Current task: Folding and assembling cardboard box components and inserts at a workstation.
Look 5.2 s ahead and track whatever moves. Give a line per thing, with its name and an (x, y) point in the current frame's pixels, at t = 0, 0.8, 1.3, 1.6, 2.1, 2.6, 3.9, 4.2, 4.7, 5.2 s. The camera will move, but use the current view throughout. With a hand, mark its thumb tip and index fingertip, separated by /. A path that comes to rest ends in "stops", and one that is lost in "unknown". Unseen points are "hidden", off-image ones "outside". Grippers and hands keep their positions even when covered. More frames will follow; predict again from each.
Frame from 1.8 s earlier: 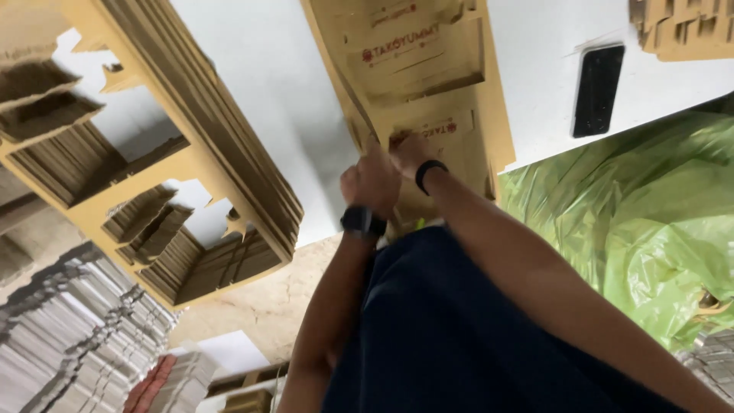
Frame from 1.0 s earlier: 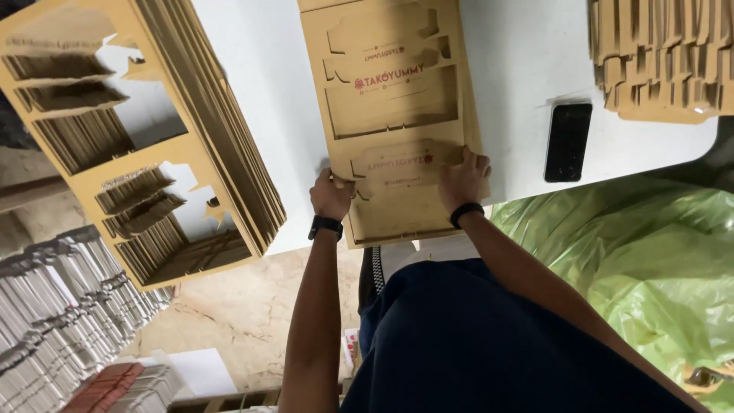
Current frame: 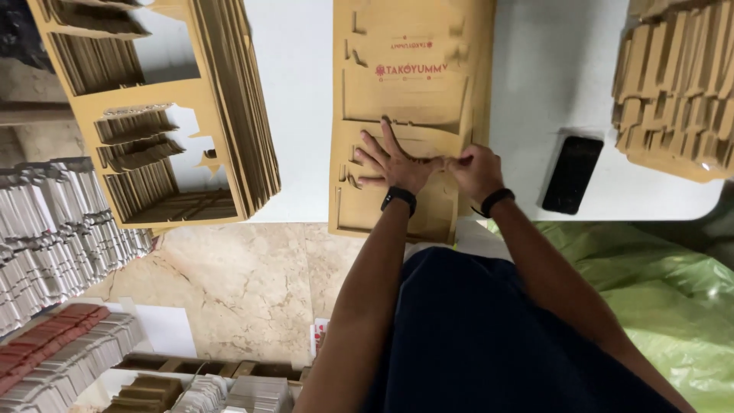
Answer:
left hand: (444, 160)/(379, 121) (436, 158)/(383, 121) (434, 160)/(383, 122) (433, 162)/(382, 122) (446, 169)/(395, 125) (452, 172)/(394, 124) (438, 188)/(411, 132) (423, 201)/(416, 137) (417, 194)/(415, 135) (440, 183)/(411, 131)
right hand: (448, 161)/(457, 162) (437, 148)/(461, 167) (435, 151)/(453, 165) (437, 157)/(469, 174) (456, 185)/(460, 178) (443, 192)/(454, 192) (444, 193)/(450, 195) (442, 221)/(456, 219) (434, 209)/(456, 210) (447, 181)/(436, 198)

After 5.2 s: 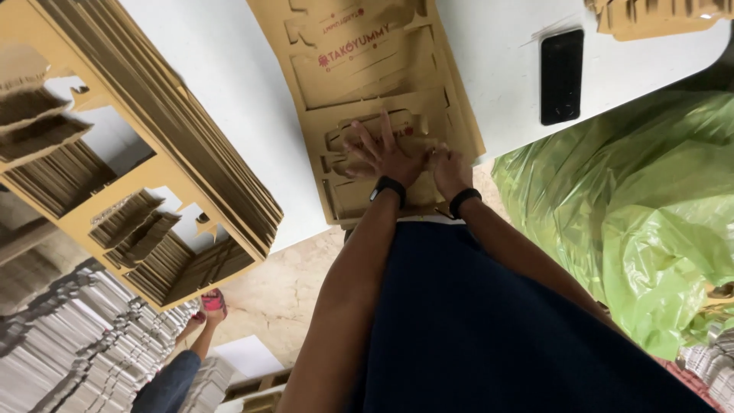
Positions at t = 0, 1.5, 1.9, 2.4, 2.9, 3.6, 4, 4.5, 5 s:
brown die-cut cardboard offcut frames: (369, 106) (375, 105) (376, 103) (380, 116) (392, 115) (387, 110) (390, 107) (386, 107) (436, 100)
left hand: (431, 150)/(381, 111) (415, 132)/(363, 114) (393, 144)/(367, 125) (345, 132)/(319, 113) (364, 132)/(338, 109) (358, 124)/(333, 105) (370, 117)/(340, 95) (349, 142)/(321, 107) (365, 193)/(332, 166)
right hand: (437, 144)/(433, 163) (432, 121)/(435, 131) (444, 116)/(448, 133) (448, 118)/(434, 136) (449, 126)/(434, 140) (450, 115)/(433, 130) (445, 120)/(430, 129) (465, 103)/(449, 114) (566, 72)/(527, 87)

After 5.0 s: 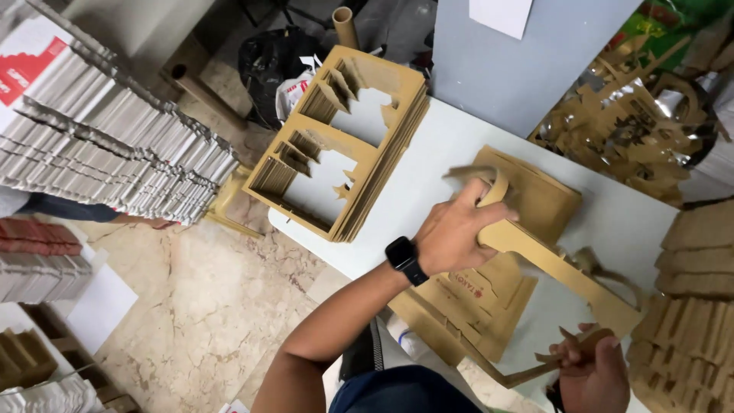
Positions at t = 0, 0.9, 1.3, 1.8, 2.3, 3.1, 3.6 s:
brown die-cut cardboard offcut frames: (550, 264) (190, 339) (195, 227) (276, 117) (301, 75) (343, 138) (335, 130)
left hand: (493, 248)/(512, 216) (133, 356)/(133, 332) (125, 242)/(105, 201) (224, 124)/(218, 84) (247, 70)/(253, 37) (303, 134)/(314, 119) (287, 122)/(283, 88)
right hand: (612, 338)/(581, 329) (252, 334)/(268, 290) (263, 250)/(280, 220) (324, 151)/(339, 121) (339, 118)/(359, 83) (358, 165)/(382, 149) (370, 169)/(401, 160)

